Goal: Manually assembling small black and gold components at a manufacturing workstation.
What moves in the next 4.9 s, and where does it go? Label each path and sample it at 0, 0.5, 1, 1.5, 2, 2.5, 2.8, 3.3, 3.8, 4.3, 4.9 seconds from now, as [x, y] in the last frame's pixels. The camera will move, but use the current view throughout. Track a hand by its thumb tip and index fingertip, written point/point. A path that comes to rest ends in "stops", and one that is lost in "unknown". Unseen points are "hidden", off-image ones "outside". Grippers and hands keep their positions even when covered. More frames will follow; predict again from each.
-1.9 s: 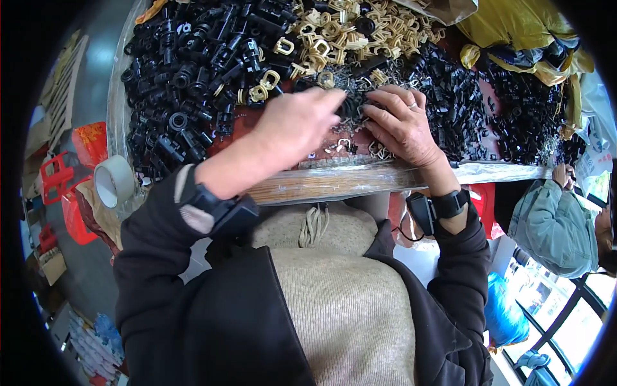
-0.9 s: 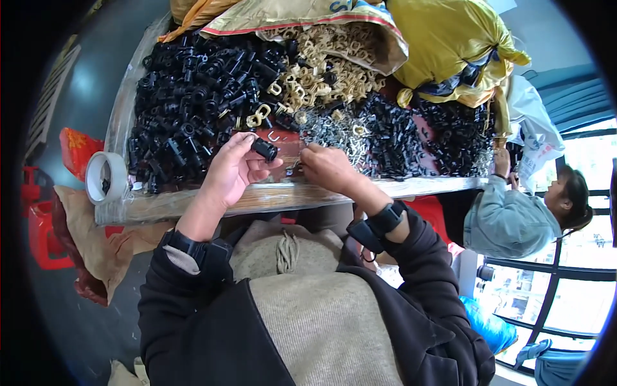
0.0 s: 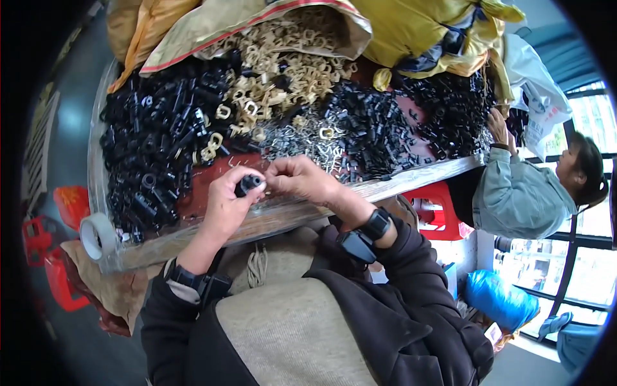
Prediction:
black cylindrical plastic housing: [248, 184] [252, 179] [250, 183] [251, 179] [236, 194] [237, 204] [240, 206] [242, 205] [242, 206] [240, 206] [395, 88]
blue fabric tie strap: hidden hidden hidden hidden hidden [405, 65] [404, 67] [425, 82] [385, 99] [354, 99] hidden
left hand: [263, 186]/[263, 181] [270, 178]/[268, 181] [265, 182]/[264, 179] [269, 179]/[265, 180] [253, 191]/[250, 194] [248, 201]/[244, 197] [250, 205]/[247, 199] [252, 204]/[250, 197] [251, 203]/[249, 199] [249, 203]/[248, 197] [393, 93]/[392, 86]
right hand: [266, 179]/[268, 184] [279, 182]/[282, 178] [277, 182]/[281, 178] [271, 179]/[270, 184] [376, 92]/[385, 92] [400, 65]/[404, 73] [402, 67]/[403, 76] [425, 82]/[423, 93] [384, 114]/[390, 117] [351, 111]/[354, 105] [342, 116]/[338, 105]

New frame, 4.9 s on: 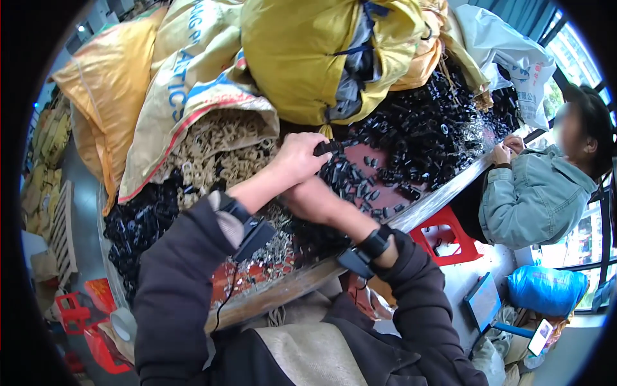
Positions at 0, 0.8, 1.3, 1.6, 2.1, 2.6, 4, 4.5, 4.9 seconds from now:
black cylindrical plastic housing: [328, 148] [323, 138] [320, 133] [322, 135] [327, 138] [282, 170] [315, 97] [317, 95] hidden
blue fabric tie strap: hidden hidden [371, 151] [330, 173] [298, 158] [296, 218] [291, 146] [338, 125] [353, 81]
yellow woven sack: [328, 58] [328, 58] [328, 58] [328, 58] [328, 58] [328, 58] [322, 36] [325, 36] [331, 26]
left hand: [326, 155]/[325, 146] [328, 145]/[325, 135] [319, 140]/[321, 130] [305, 132]/[317, 121] [310, 135]/[304, 130] [294, 230]/[305, 214] [301, 95]/[338, 82] [302, 88]/[319, 83] [315, 107]/[327, 104]
right hand: [284, 200]/[277, 190] [311, 205]/[315, 198] [396, 182]/[396, 180] [325, 236]/[337, 225] [342, 193]/[351, 189] [377, 122]/[380, 117] [355, 99]/[354, 83] [362, 127]/[361, 118] [354, 99]/[357, 93]

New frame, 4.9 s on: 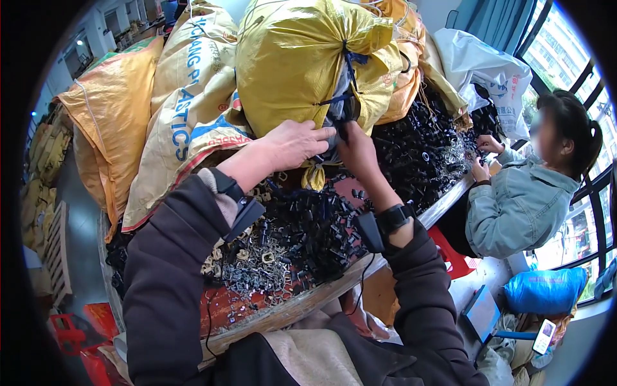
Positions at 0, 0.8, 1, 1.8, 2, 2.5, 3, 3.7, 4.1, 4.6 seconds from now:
black cylindrical plastic housing: hidden hidden hidden [283, 161] [281, 154] [317, 138] [292, 139] [261, 162] [283, 162] [292, 170]
blue fabric tie strap: [337, 121] [341, 132] [358, 142] [347, 219] [348, 231] [311, 212] [393, 151] [346, 127] [366, 108] [310, 189]
yellow woven sack: [316, 69] [312, 78] [304, 76] [300, 77] [297, 82] [308, 63] [309, 68] [291, 70] stops
left hand: [305, 147]/[315, 145] [287, 159]/[306, 148] [281, 159]/[295, 150] [272, 165]/[290, 152] [267, 163]/[283, 147] [306, 136]/[322, 124] [289, 144]/[298, 136] [270, 182]/[276, 169] [286, 176]/[296, 162] [301, 176]/[317, 160]
right hand: [339, 137]/[341, 132] [354, 159]/[356, 158] [376, 165]/[376, 168] [420, 359]/[359, 326] [395, 258]/[389, 226] [336, 118]/[337, 102] [449, 196]/[453, 191] [351, 92]/[350, 84] [384, 167]/[372, 163] [325, 339]/[323, 316]

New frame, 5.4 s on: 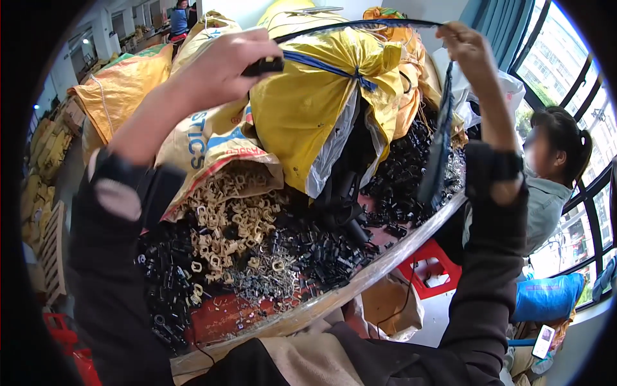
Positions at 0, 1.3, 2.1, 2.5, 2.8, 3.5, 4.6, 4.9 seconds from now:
black cylindrical plastic housing: [263, 67] [194, 183] [197, 323] [200, 316] [220, 313] [220, 332] [223, 327] [234, 323]
blue fabric tie strap: [362, 23] [307, 102] stops
yellow woven sack: [323, 101] [323, 101] [297, 128] [298, 132] [310, 168] [278, 172] stops
left hand: [272, 75]/[276, 61] [210, 176]/[219, 179] [207, 323]/[211, 313] [208, 314]/[214, 306] [229, 313]/[235, 302] [211, 335]/[222, 323] [214, 332]/[223, 322] [224, 328]/[234, 318]
right hand: [436, 34]/[431, 37] [432, 166]/[431, 164] [335, 129]/[340, 128] [285, 130]/[299, 115] [289, 185]/[301, 159] [308, 291]/[306, 284] [248, 301]/[250, 297] [251, 317]/[251, 314]

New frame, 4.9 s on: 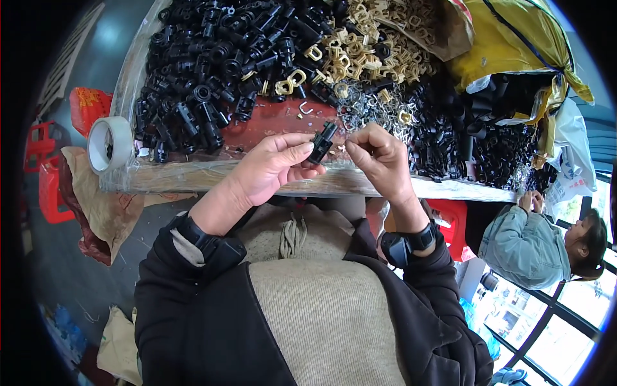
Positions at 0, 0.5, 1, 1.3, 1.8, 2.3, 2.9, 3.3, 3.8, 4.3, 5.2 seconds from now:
black cylindrical plastic housing: [322, 144] [337, 162] [315, 156] [311, 137] [322, 139] [311, 137] [309, 112] [317, 123] [336, 130] [330, 121] [340, 138]
U-shaped metal clip: hidden hidden hidden hidden hidden hidden [392, 117] [381, 130] [346, 133] [340, 137] [342, 143]
left hand: [306, 143]/[321, 138] [322, 161]/[335, 160] [315, 159]/[323, 157] [303, 139]/[311, 139] [310, 142]/[320, 142] [299, 136]/[314, 137] [293, 111]/[307, 118] [301, 122]/[317, 124] [319, 129]/[337, 126] [317, 126]/[330, 118] [327, 138]/[338, 134]
right hand: [347, 149]/[350, 145] [340, 173]/[342, 166] [327, 164]/[327, 156] [316, 146]/[317, 142] [374, 98]/[368, 104] [378, 122]/[381, 116] [393, 121]/[395, 119] [386, 121]/[383, 123] [343, 138]/[340, 131] [342, 138]/[341, 140] [351, 141]/[357, 138]

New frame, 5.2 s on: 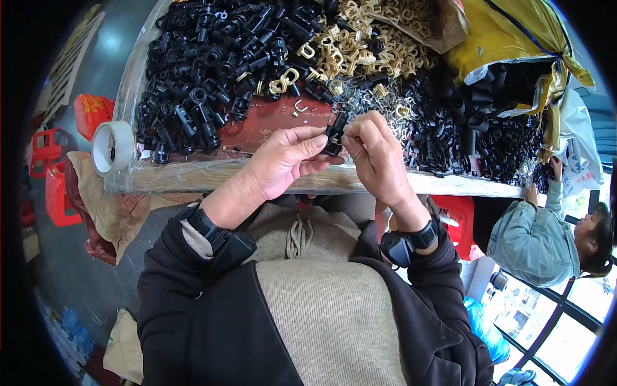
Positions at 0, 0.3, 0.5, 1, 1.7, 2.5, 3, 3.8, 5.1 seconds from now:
black cylindrical plastic housing: [335, 136] [333, 134] [332, 137] [318, 135] [325, 111] [325, 119] [330, 141] [335, 142] [343, 131]
gold plastic buckle: hidden hidden hidden hidden [346, 119] [345, 132] [327, 146] [333, 148] [343, 137]
left hand: [321, 136]/[333, 132] [321, 136]/[332, 135] [321, 140]/[332, 139] [309, 142]/[320, 136] [313, 121]/[326, 110] [315, 127]/[325, 120] [321, 150]/[331, 143] [329, 143]/[333, 143] [338, 132]/[343, 133]
right hand: [346, 138]/[351, 135] [341, 143]/[344, 138] [339, 147]/[343, 143] [339, 127]/[347, 119] [350, 115]/[342, 119] [352, 130]/[351, 132] [333, 142]/[340, 133] [426, 139]/[428, 135] [366, 136]/[359, 127]

